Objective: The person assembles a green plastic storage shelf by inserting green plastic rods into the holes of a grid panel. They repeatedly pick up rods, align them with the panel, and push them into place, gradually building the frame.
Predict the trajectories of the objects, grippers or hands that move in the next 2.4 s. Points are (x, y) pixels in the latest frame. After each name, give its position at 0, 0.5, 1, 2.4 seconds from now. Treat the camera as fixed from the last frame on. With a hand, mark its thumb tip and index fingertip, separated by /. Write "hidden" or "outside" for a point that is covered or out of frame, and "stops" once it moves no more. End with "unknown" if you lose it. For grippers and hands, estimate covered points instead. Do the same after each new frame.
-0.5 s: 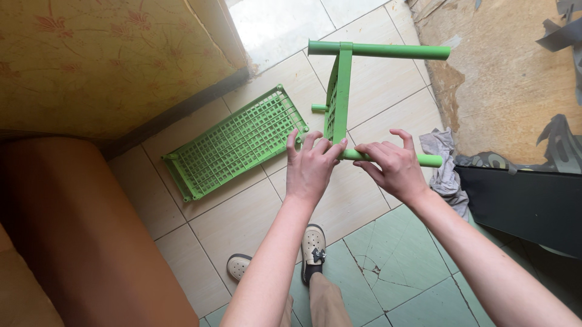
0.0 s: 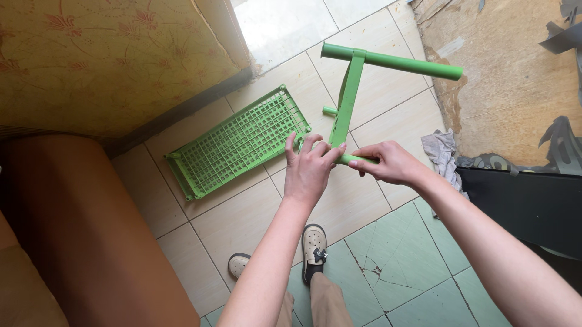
right hand: (352, 165)/(353, 165) (354, 169)/(355, 156) (352, 172)/(354, 159) (363, 168)/(357, 150)

